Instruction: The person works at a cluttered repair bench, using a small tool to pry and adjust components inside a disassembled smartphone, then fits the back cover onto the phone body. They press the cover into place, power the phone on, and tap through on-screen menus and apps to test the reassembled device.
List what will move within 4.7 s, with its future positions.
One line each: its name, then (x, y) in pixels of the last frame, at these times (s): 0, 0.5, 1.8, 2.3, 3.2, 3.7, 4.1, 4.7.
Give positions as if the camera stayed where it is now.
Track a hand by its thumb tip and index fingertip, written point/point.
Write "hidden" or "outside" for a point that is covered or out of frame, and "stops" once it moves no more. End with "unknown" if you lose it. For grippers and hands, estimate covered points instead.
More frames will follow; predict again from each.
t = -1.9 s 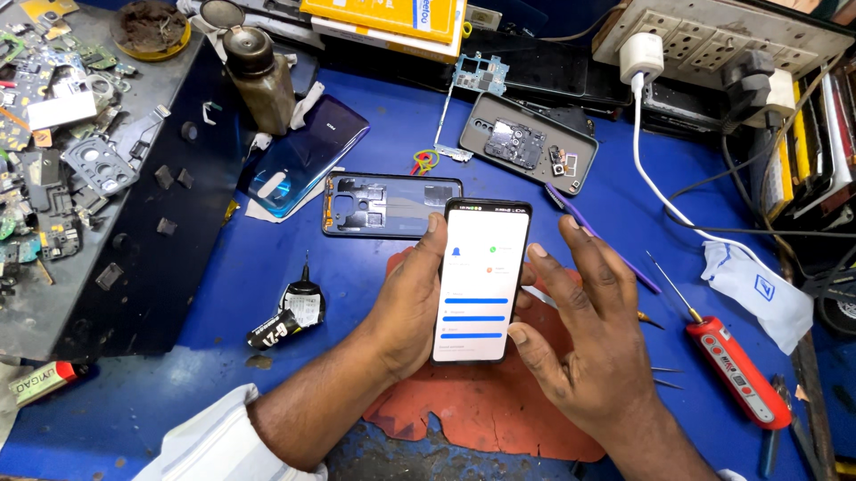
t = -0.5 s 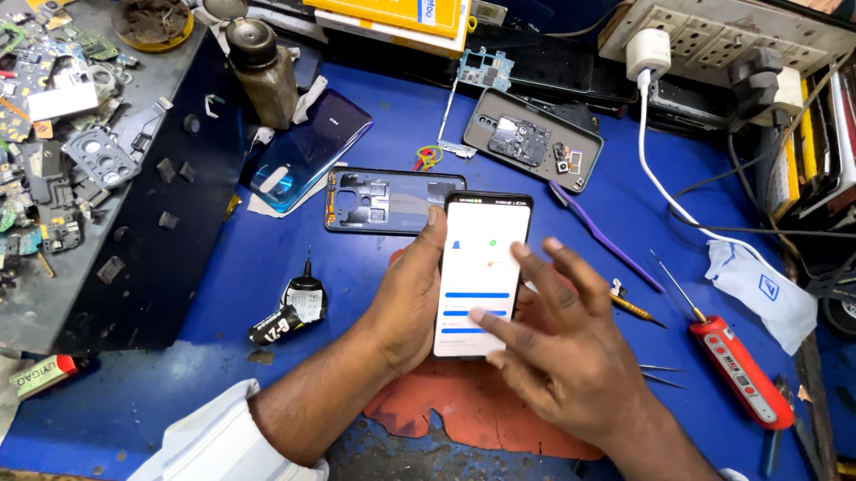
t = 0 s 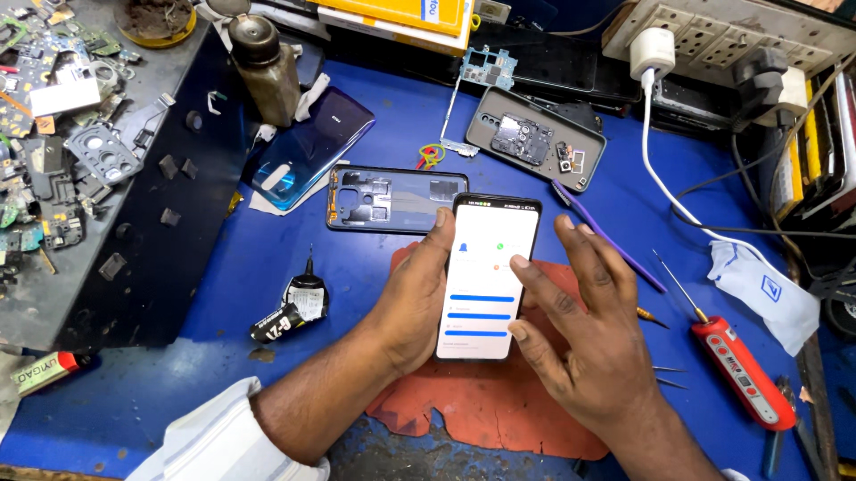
smartphone: (487, 277) (483, 272) (479, 264) (481, 265) (503, 276) (567, 260) (597, 246) (483, 345)
blue phone back cover with square camera cutout: (397, 200) (397, 200) (397, 200) (397, 200) (397, 200) (397, 200) (408, 203) (419, 157)
left hand: (441, 211)/(513, 232) (433, 205)/(517, 226) (422, 200)/(510, 230) (428, 199)/(507, 221) (439, 214)/(542, 253) (391, 176)/(379, 126) (375, 239)/(389, 156) (372, 170)/(383, 151)
right hand: (509, 328)/(518, 264) (531, 335)/(508, 305) (546, 323)/(523, 292) (532, 324)/(515, 292) (578, 300)/(493, 283) (634, 284)/(547, 247) (683, 269)/(577, 230) (507, 394)/(476, 328)

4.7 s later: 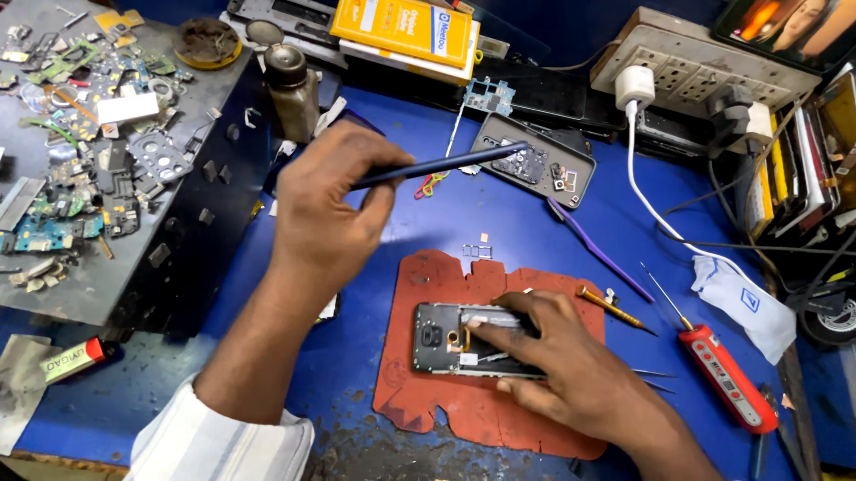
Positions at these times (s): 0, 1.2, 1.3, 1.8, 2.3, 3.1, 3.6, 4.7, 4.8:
smartphone: (484, 339) (472, 351) (472, 351) (472, 351) (472, 351) (473, 349) (459, 345) (477, 323) (490, 330)
blue phone back cover with square camera cutout: (435, 164) (536, 321) (524, 317) (502, 332) (472, 348) (473, 347) (459, 351) (466, 293) (489, 313)
left hand: (389, 177)/(401, 161) (481, 321)/(513, 234) (487, 326)/(516, 240) (407, 217)/(421, 172) (420, 358)/(427, 312) (419, 385)/(421, 315) (430, 387)/(437, 323) (451, 314)/(458, 286) (464, 332)/(474, 304)
right hand: (505, 390)/(477, 327) (598, 333)/(537, 302) (581, 339)/(536, 303) (526, 393)/(490, 346) (499, 403)/(460, 370) (484, 401)/(454, 369) (498, 373)/(478, 334) (505, 332)/(508, 296) (517, 339)/(528, 296)

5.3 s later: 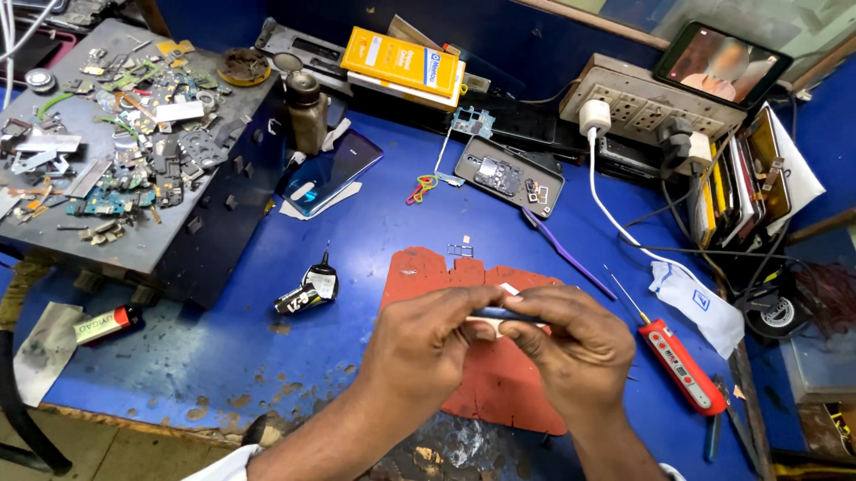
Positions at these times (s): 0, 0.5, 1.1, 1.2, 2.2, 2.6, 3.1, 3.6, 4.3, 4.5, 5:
smartphone: (498, 319) (479, 330) (461, 333) (461, 332) (408, 326) (396, 327) (427, 331) (458, 361) (470, 368) (473, 374) (449, 362)
blue phone back cover with square camera cutout: (500, 314) (483, 326) (459, 327) (459, 325) (408, 319) (393, 323) (427, 323) (461, 358) (473, 365) (475, 371) (453, 355)
left hand: (471, 323)/(490, 290) (445, 343)/(448, 332) (384, 329)/(402, 307) (383, 331)/(403, 308) (378, 329)/(402, 306) (375, 333)/(405, 282) (398, 342)/(403, 291) (419, 366)/(454, 335) (440, 380)/(445, 365) (443, 385)/(454, 363) (401, 350)/(408, 329)
right hand: (510, 329)/(523, 303) (485, 338)/(487, 311) (492, 345)/(495, 316) (497, 344)/(501, 319) (421, 334)/(423, 318) (413, 341)/(409, 321) (435, 343)/(440, 314) (473, 381)/(482, 350) (485, 380)/(491, 359) (489, 386)/(490, 365) (489, 379)/(492, 360)

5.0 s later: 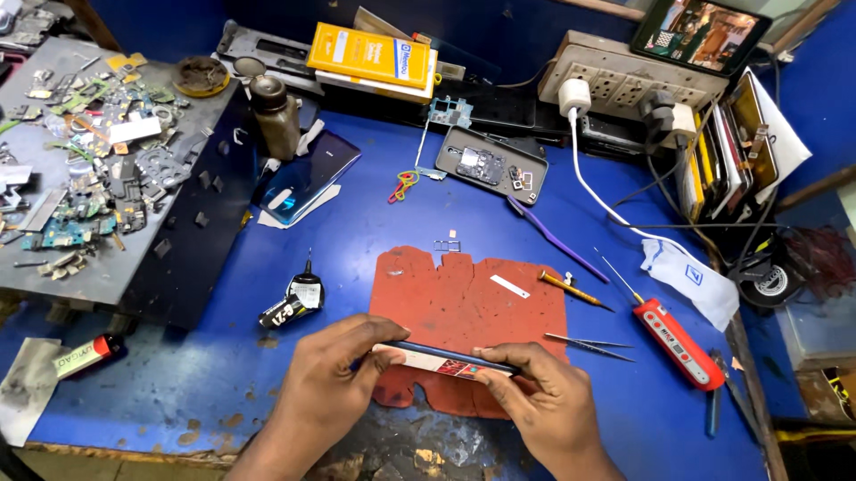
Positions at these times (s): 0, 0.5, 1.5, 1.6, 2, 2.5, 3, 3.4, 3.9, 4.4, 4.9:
smartphone: (444, 361) (434, 355) (457, 408) (494, 385) (495, 308) (478, 245) (483, 252) (479, 251) (483, 255) stops
blue phone back cover with square camera cutout: (447, 354) (441, 332) hidden hidden hidden hidden hidden hidden hidden hidden hidden
left hand: (393, 354)/(398, 332) (408, 323)/(411, 304) (456, 236)/(496, 174) (378, 193)/(400, 144) (394, 194)/(415, 178) (439, 210)/(450, 183) (454, 239)/(462, 194) (447, 239)/(458, 191) (450, 244)/(460, 206) stops
right hand: (486, 374)/(488, 355) (491, 361)/(470, 341) (525, 401)/(441, 369) (561, 381)/(474, 349) (572, 296)/(486, 270) (493, 298)/(485, 228) (495, 317)/(486, 248) (489, 328)/(487, 245) (517, 269)/(484, 253) (492, 288)/(483, 258) (503, 282)/(481, 257)

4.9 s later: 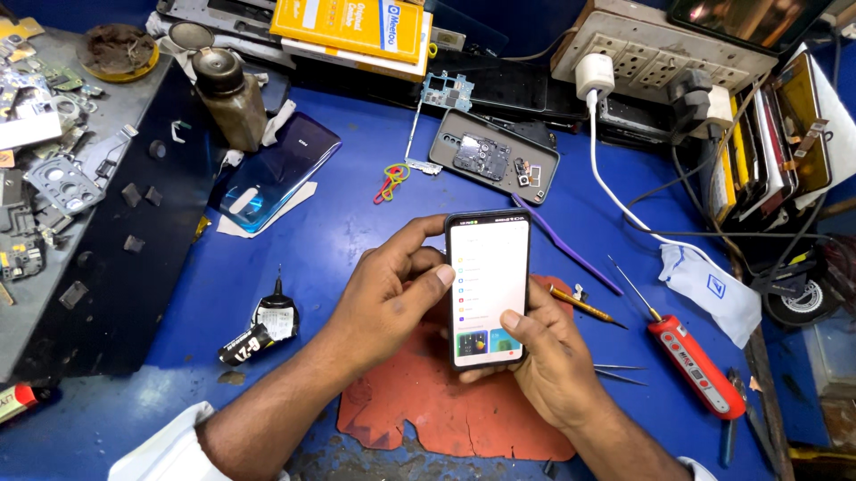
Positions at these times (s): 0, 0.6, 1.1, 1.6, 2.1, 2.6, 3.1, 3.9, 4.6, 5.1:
smartphone: (487, 290) (526, 271) (509, 287) (480, 360) (467, 377) stops
SIM tray: (444, 256) (444, 256) (448, 250) (429, 237) hidden hidden hidden (473, 257) (470, 265) (468, 271)
small SIM card: (448, 239) (448, 239) (448, 239) (448, 239) (448, 239) (448, 239) hidden hidden (482, 281) hidden
left hand: (446, 272)/(459, 227) (409, 230)/(413, 214) (423, 249)/(430, 238) (416, 244)/(412, 241) (425, 280)/(434, 280) (417, 282)/(434, 276) (409, 267)/(429, 257) (458, 265)/(457, 267) (458, 274)/(460, 279) (461, 286)/(482, 279)
right hand: (509, 312)/(483, 274) (548, 286)/(512, 250) (532, 289)/(497, 271) (492, 340)/(477, 343) (482, 352)/(480, 338) (492, 265)/(485, 248) (450, 243)/(448, 231) (512, 283)/(506, 269) (494, 284)/(488, 272) (488, 287)/(481, 273)

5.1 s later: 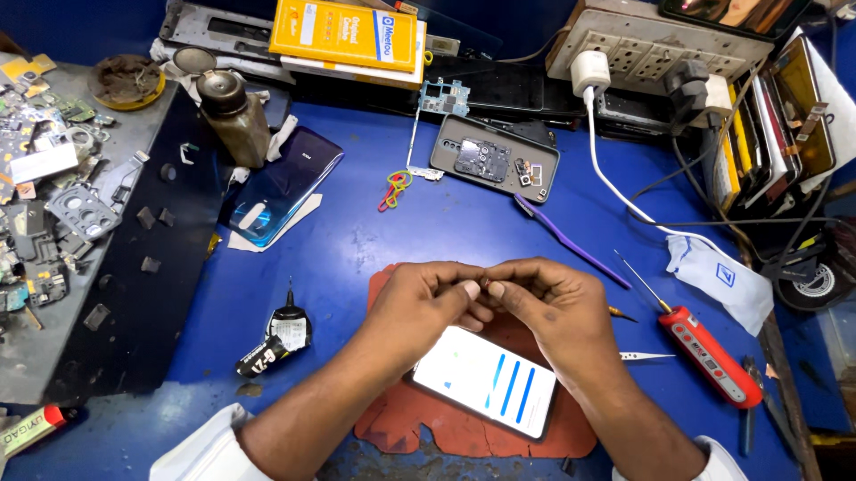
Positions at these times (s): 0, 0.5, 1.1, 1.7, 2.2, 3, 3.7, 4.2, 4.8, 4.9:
smartphone: (483, 382) (483, 382) (483, 382) (483, 382) (483, 382) (491, 384) (461, 278) (430, 279) stops
SIM tray: (478, 273) (476, 279) (471, 278) (482, 278) (501, 271) (528, 259) (612, 239) (526, 296) (520, 291) (517, 290)
left hand: (471, 288)/(492, 280) (462, 275)/(468, 269) (462, 265)/(466, 267) (474, 278)/(472, 282) (477, 280)/(473, 283) (478, 379)/(487, 319) (497, 315)/(484, 267) (464, 306)/(449, 270) stops
right hand: (498, 288)/(491, 274) (506, 283)/(499, 272) (506, 284)/(496, 275) (494, 285)/(484, 277) (492, 284)/(482, 275) (538, 279)/(535, 234) (610, 248)/(655, 220) (529, 316)/(561, 291) (520, 308)/(547, 294) (519, 309)/(547, 298)

